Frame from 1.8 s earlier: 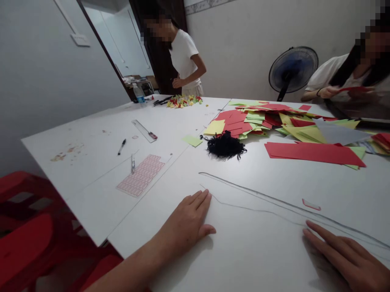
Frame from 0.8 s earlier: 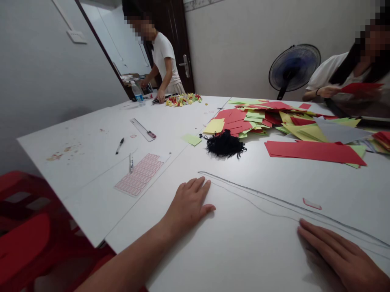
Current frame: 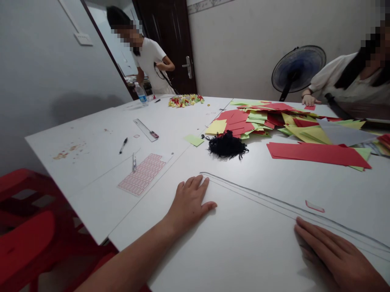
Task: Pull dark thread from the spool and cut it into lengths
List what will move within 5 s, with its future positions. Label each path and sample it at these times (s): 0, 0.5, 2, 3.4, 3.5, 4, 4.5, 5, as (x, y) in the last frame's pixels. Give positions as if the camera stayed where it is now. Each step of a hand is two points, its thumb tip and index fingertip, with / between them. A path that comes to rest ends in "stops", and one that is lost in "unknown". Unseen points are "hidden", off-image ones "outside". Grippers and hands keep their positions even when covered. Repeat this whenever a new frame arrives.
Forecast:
single dark thread: (256, 202) (257, 201) (282, 208) (279, 205) (278, 206) (276, 202) (271, 201) (246, 192)
black thread snips: hidden hidden outside outside outside (382, 235) (332, 222) (263, 201)
left hand: (216, 202)/(208, 179) (217, 201)/(208, 179) (214, 194)/(207, 177) stops
right hand: (310, 252)/(293, 226) (309, 251)/(294, 226) outside outside outside (370, 224)/(343, 214) (332, 217)/(310, 212) (271, 202)/(252, 193)

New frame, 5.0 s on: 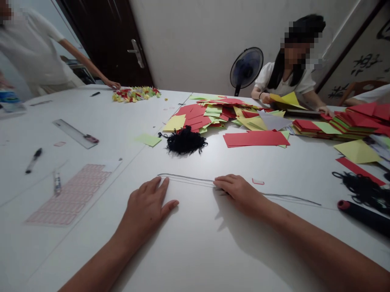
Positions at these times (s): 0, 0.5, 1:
single dark thread: (206, 186) (197, 184) (237, 192)
black thread snips: (221, 191) (212, 190) (174, 186)
right hand: (226, 189)/(211, 185) (215, 187)/(201, 183) (179, 185)/(169, 182)

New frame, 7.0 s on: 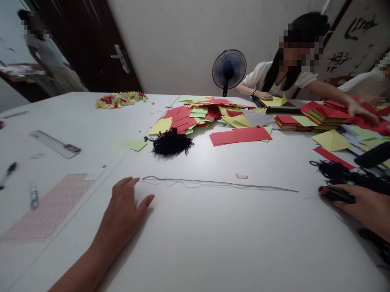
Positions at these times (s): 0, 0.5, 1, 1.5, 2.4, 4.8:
black thread snips: hidden hidden (341, 193) (270, 197) (280, 197) hidden
dark thread spool: hidden hidden (345, 200) (359, 210) stops
left hand: (149, 194)/(140, 179) (147, 192)/(149, 187) (147, 183)/(154, 177) (154, 182)/(157, 177) (151, 178)/(153, 177) (132, 180)/(136, 179)

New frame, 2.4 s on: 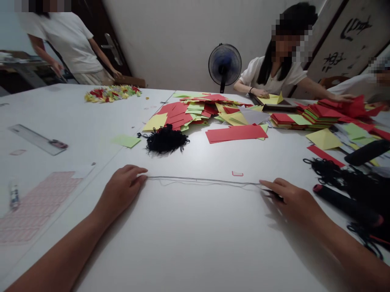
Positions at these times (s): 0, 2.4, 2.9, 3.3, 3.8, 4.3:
black thread snips: (274, 195) hidden hidden hidden (301, 190) (291, 189)
left hand: (143, 176)/(146, 175) (122, 178)/(126, 177) (134, 179)/(135, 181) (131, 177)/(132, 182) (133, 177)/(134, 176) (141, 176)/(137, 182)

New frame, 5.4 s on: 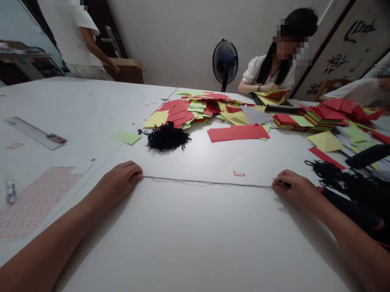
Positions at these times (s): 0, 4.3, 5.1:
black thread snips: (283, 184) hidden (293, 185)
left hand: (141, 173)/(138, 179) (124, 179)/(125, 175) (140, 169)/(136, 174)

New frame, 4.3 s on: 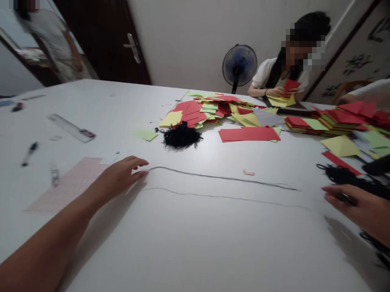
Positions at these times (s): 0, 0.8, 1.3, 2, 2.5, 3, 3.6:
dark thread bundle: (224, 178) (222, 178) (225, 165) (227, 168) stops
single dark thread: (224, 198) (224, 198) (224, 198) (224, 198) (227, 201) (226, 183) (227, 180)
black thread snips: hidden (304, 186) (300, 174) (325, 216) (331, 226) (308, 197) (309, 193)
left hand: (146, 170)/(146, 167) (158, 162)/(155, 167) (166, 152)/(164, 156) (150, 188)/(147, 183) (158, 183)/(151, 190) (159, 168)/(155, 173) (161, 166)/(158, 170)

